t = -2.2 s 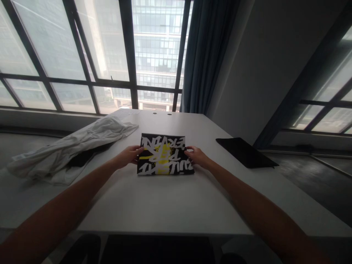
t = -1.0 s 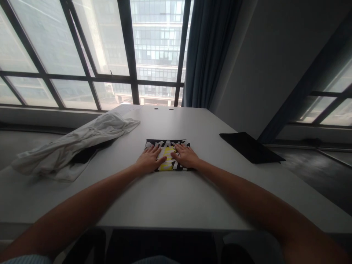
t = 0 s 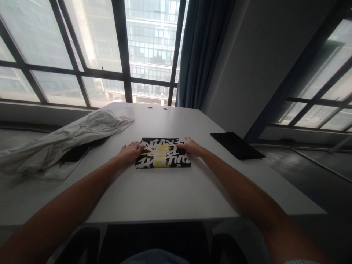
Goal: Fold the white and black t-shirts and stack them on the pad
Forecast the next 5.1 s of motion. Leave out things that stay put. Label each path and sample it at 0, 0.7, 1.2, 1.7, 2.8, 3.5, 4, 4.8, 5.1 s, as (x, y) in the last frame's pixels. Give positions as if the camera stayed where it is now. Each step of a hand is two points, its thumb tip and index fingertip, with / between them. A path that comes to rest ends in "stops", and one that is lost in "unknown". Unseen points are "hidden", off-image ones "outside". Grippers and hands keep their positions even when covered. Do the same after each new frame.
black t-shirt with white and yellow print: (162, 153) (183, 143) hidden hidden (233, 145) stops
white t-shirt: (71, 136) (71, 136) (71, 136) (71, 136) (71, 139) (117, 133) (140, 146) (148, 156) (149, 154)
left hand: (144, 146)/(141, 144) (144, 150)/(141, 146) (145, 151)/(141, 146) (145, 151)/(141, 146) (122, 135)/(117, 131) (153, 146)/(151, 149) (133, 154)/(134, 146) (129, 147)/(126, 144) (130, 149)/(128, 143)
right hand: (175, 146)/(184, 139) (195, 126)/(191, 125) unknown

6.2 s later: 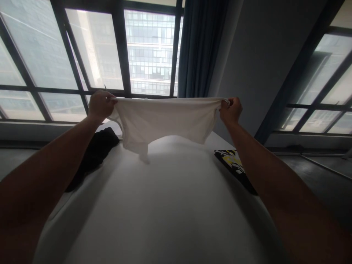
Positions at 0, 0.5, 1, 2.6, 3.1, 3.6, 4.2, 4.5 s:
white t-shirt: (165, 120) (163, 160) (161, 159) (168, 183) (165, 177) (168, 173) (163, 174) (163, 178)
left hand: (115, 99)/(114, 99) (129, 168)/(126, 167) (130, 161)/(126, 160) (130, 172)/(126, 169) (135, 156)/(131, 151) (134, 161)/(133, 152) (110, 204)/(107, 204) (90, 198)/(86, 203)
right hand: (223, 101)/(225, 102) (215, 169)/(211, 168) (202, 165)/(203, 167) (210, 163)/(209, 159) (201, 165)/(200, 159) (214, 169)/(210, 167) (206, 204)/(204, 199) (211, 200)/(212, 198)

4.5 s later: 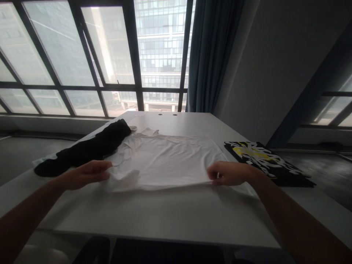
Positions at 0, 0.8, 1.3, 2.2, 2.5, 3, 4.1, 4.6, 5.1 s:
white t-shirt: (169, 161) (167, 157) (165, 157) (172, 158) (174, 159) (172, 160) (169, 161) (163, 162) (160, 163)
left hand: (109, 172)/(106, 176) (123, 170)/(123, 159) (112, 169)/(116, 160) (130, 156)/(126, 153) (142, 157)/(142, 154) (138, 154)/(137, 144) (115, 171)/(111, 169) (119, 168)/(114, 166) (103, 175)/(112, 166)
right hand: (216, 185)/(217, 183) (215, 183)/(221, 177) (232, 186)/(223, 175) (221, 160)/(218, 157) (214, 163)/(214, 162) (214, 163)/(215, 162) (144, 157)/(148, 152) (137, 157)/(142, 154) (134, 151)/(132, 146)

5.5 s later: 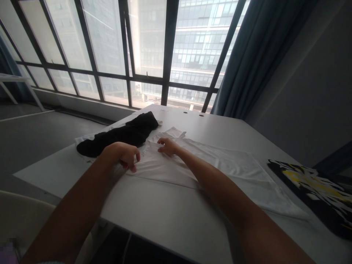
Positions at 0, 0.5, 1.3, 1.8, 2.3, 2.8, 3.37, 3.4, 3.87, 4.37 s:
white t-shirt: (201, 161) (199, 161) (199, 165) (199, 165) (192, 167) (195, 171) (202, 170) stops
left hand: (135, 173)/(138, 164) (140, 165)/(143, 154) (168, 160)/(168, 151) (163, 162)/(165, 152) (172, 130)/(166, 130) (174, 127)/(172, 127) (166, 160)/(170, 155) (166, 161)/(170, 157) (168, 146)/(162, 149) (166, 143)/(158, 148)
right hand: (159, 151)/(157, 145) (159, 146)/(158, 141) (225, 157)/(220, 156) (248, 162)/(243, 164) (229, 155)/(227, 148) (230, 155)/(232, 153) (251, 166)/(246, 164) (252, 166)/(247, 164) (261, 165)/(255, 163) (267, 174)/(258, 171)

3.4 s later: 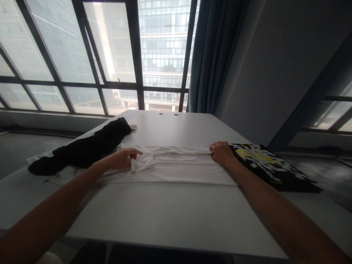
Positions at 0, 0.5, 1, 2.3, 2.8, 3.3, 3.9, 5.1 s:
white t-shirt: (175, 164) (173, 165) (173, 165) (176, 164) (179, 160) (177, 158) (184, 156) (173, 160)
left hand: (136, 163)/(141, 158) (132, 148)/(130, 151) (131, 145)/(126, 152) (138, 155)/(133, 151) (145, 141)/(146, 137) (149, 142)/(145, 139) (166, 132)/(164, 130) (159, 186)/(161, 188)
right hand: (214, 152)/(211, 151) (220, 149)/(217, 149) (225, 156)/(219, 155) (212, 158)/(217, 152) (213, 164)/(211, 156) (210, 156)/(205, 155) (216, 162)/(212, 164) (199, 180)/(197, 180)

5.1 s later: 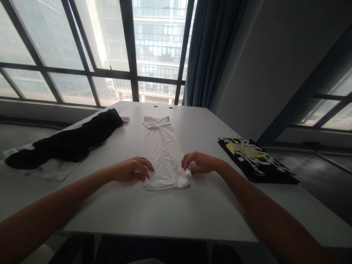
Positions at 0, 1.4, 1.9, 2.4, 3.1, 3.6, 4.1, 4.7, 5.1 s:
white t-shirt: (163, 153) (158, 151) (155, 150) (160, 158) (161, 156) (161, 156) (161, 156) (159, 157) (157, 156)
left hand: (147, 179)/(150, 181) (139, 152)/(141, 145) (147, 161)/(147, 150) (145, 150)/(142, 152) (147, 151)/(151, 148) (145, 150)/(147, 147) (147, 149)/(149, 145) (154, 144)/(154, 139) (151, 134)/(149, 133)
right hand: (187, 173)/(186, 173) (179, 153)/(174, 149) (160, 164)/(161, 152) (177, 149)/(177, 144) (177, 147)/(176, 143) (177, 151)/(176, 146) (176, 147)/(175, 146) (162, 164)/(165, 152) (163, 164)/(165, 152)

